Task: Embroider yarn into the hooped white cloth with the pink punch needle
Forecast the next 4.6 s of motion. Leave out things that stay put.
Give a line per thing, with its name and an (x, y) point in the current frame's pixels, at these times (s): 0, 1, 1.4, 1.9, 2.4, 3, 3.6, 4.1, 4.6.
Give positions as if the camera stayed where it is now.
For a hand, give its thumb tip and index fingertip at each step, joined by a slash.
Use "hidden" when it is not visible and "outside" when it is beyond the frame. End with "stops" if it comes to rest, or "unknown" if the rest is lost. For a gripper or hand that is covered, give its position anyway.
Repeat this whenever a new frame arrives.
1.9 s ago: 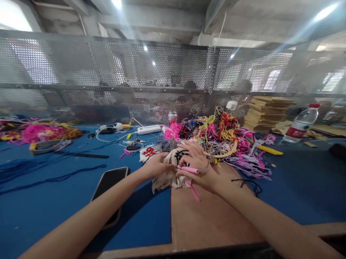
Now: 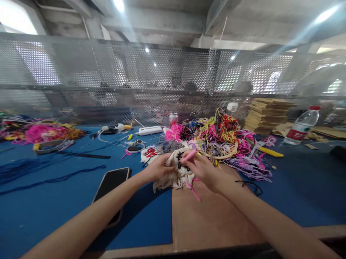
pink punch needle: (189, 156) (191, 155) (191, 154) (186, 159) (182, 160) (184, 162) (191, 155) (189, 156) (187, 158)
left hand: (177, 168)/(179, 163) (176, 168)/(180, 159) (176, 168)/(179, 158) (176, 168)/(180, 160) (177, 167)/(180, 161) (179, 165)/(180, 158) (172, 165)/(180, 155) (173, 165)/(179, 159) (172, 166)/(179, 160)

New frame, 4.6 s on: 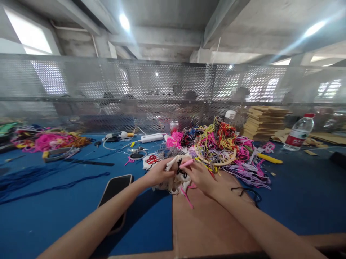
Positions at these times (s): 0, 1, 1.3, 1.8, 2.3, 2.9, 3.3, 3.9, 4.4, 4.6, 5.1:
pink punch needle: (187, 164) (191, 160) (192, 159) (192, 159) (191, 159) (194, 160) (193, 160) (190, 162) (188, 164) (191, 158) (193, 158)

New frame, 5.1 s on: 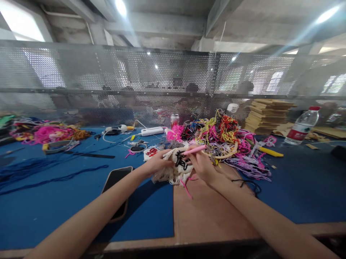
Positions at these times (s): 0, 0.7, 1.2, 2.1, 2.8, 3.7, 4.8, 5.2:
pink punch needle: (194, 150) (191, 152) (191, 152) (189, 155) (188, 159) (194, 150) (190, 152) (194, 150)
right hand: (189, 154)/(185, 153) (187, 157)/(184, 155) (185, 157)/(183, 156) (184, 159)/(180, 159) (183, 162)/(179, 162) (187, 155)/(186, 155) (184, 157)/(183, 158) (189, 154)/(187, 154)

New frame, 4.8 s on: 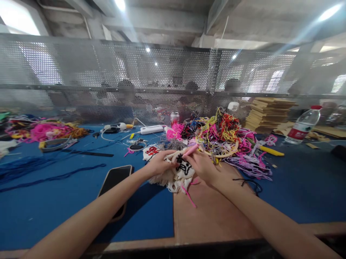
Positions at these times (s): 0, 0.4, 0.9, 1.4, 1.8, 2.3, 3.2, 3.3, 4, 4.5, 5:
pink punch needle: (191, 150) (194, 149) (189, 152) (193, 148) (194, 146) (192, 148) (194, 147) (195, 147) (185, 157) (191, 148) (193, 148)
right hand: (185, 156)/(183, 156) (190, 153)/(187, 153) (184, 158)/(184, 158) (188, 153)/(187, 154) (190, 152)/(188, 153) (187, 154)/(187, 155) (189, 153)/(188, 156) (189, 153)/(188, 156) (183, 163)/(183, 163) (187, 155)/(186, 156) (189, 154)/(188, 156)

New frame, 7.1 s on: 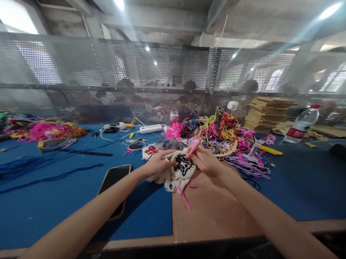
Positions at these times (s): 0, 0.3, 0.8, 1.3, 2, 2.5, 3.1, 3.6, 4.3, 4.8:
pink punch needle: (193, 149) (192, 150) (190, 151) (192, 149) (188, 160) (191, 149) (190, 151) (190, 149) (193, 147) (188, 154)
right hand: (189, 154)/(188, 157) (188, 155)/(186, 157) (186, 157)/(186, 159) (189, 154)/(187, 156) (186, 161)/(186, 163) (187, 154)/(185, 155) (186, 157)/(185, 158) (186, 155)/(183, 157) (188, 153)/(186, 154) (186, 158)/(184, 160)

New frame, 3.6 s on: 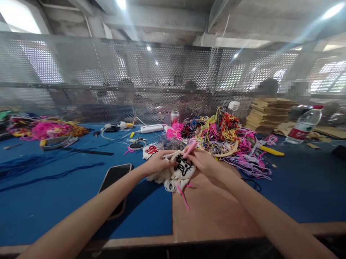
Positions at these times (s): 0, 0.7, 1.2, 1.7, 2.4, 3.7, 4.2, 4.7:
pink punch needle: (190, 149) (194, 147) (189, 155) (191, 149) (191, 152) (191, 154) (191, 155) (188, 161)
right hand: (186, 155)/(184, 157) (189, 153)/(186, 154) (187, 158)/(184, 160) (187, 155)/(185, 157) (187, 158)/(184, 159) (187, 160)/(184, 160) (187, 161)/(184, 162) (185, 163)/(182, 163)

